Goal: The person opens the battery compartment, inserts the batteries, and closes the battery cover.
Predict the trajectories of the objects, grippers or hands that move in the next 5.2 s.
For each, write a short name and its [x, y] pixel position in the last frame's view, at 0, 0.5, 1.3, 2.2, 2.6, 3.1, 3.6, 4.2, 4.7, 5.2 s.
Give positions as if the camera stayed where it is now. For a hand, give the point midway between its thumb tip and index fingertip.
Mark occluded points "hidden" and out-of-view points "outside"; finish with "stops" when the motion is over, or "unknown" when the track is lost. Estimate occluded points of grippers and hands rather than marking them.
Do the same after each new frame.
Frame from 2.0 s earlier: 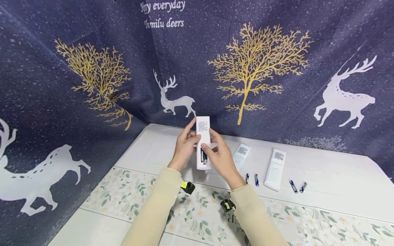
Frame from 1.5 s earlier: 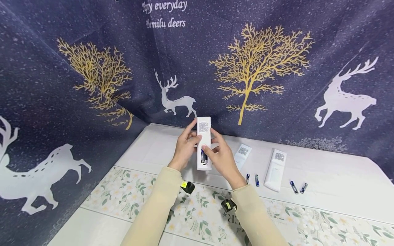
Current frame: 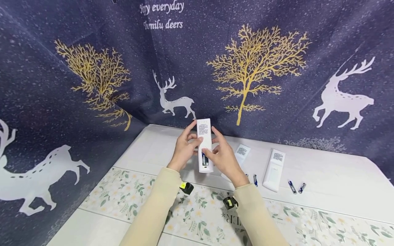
right hand: [208, 138] [208, 139] [206, 139] [206, 140] [212, 141] [214, 148] [217, 156] [216, 160] stops

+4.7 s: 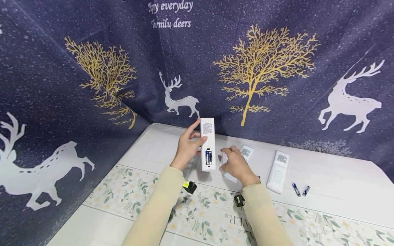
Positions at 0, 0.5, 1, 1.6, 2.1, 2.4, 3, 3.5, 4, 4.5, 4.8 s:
white battery cover: [224, 159] [222, 159] [221, 158] [225, 147] [222, 146] [218, 146] [211, 153] [208, 157] stops
right hand: [220, 161] [219, 160] [219, 155] [223, 144] [221, 141] [217, 142] [209, 150] [205, 154] [206, 151] [213, 138] [212, 139]

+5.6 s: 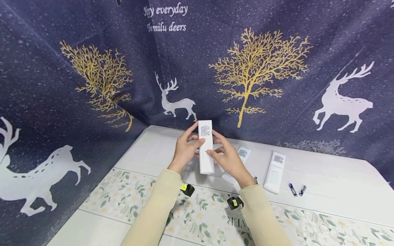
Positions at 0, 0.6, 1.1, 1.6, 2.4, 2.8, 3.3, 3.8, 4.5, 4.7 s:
white remote control: [206, 146] [207, 147] [208, 147] [208, 147] [208, 149] [209, 147] [207, 146] [207, 147] [200, 147] [198, 149]
white battery cover: [207, 161] [208, 162] [208, 162] [208, 162] [208, 162] [208, 161] [207, 160] [207, 161] [200, 160] [198, 161]
right hand: [209, 141] [210, 141] [210, 141] [210, 142] [210, 142] [211, 142] [209, 142] [209, 143] [203, 145] [201, 148]

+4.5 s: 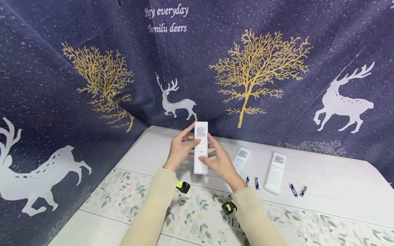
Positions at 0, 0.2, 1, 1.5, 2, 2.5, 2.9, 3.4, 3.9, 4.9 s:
white remote control: [201, 148] [198, 149] [196, 160] [195, 162] [192, 163] [192, 164] [192, 164] [196, 162] stops
white battery cover: [201, 161] [198, 161] [195, 171] [194, 171] [191, 172] stops
left hand: [196, 131] [194, 133] [191, 145] [191, 149] [189, 149] [186, 150] [187, 150] [188, 144] [201, 143] [222, 146]
right hand: [203, 146] [202, 149] [198, 161] [196, 164] [193, 167] [194, 166] [194, 165] [195, 163] [210, 156] [239, 144]

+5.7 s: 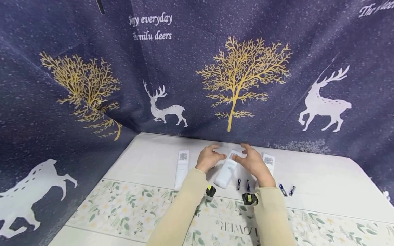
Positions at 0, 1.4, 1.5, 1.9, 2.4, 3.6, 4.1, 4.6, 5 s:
pale blue-white remote control: [228, 169] [227, 161] [227, 160] [223, 155] [220, 151] [220, 149] stops
pale blue-white battery cover: [225, 175] [226, 172] [226, 171] [223, 167] [221, 163] [220, 162] stops
left hand: [222, 151] [224, 151] [222, 149] [215, 141] [212, 136] [213, 134] stops
right hand: [237, 150] [239, 155] [239, 155] [232, 152] [223, 153] [220, 158] stops

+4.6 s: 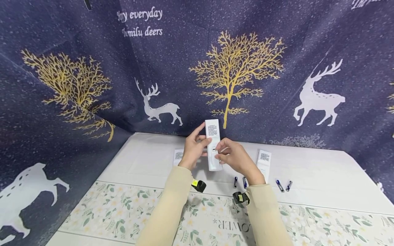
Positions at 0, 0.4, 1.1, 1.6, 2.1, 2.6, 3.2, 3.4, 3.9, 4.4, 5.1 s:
pale blue-white battery cover: [215, 158] [216, 157] [218, 155] [223, 152] [226, 152] [227, 156] [226, 161] [226, 162] [226, 167] [225, 170] [227, 170]
right hand: [216, 154] [215, 153] [217, 150] [223, 148] [226, 147] [227, 150] [226, 156] [226, 158] [226, 163] stops

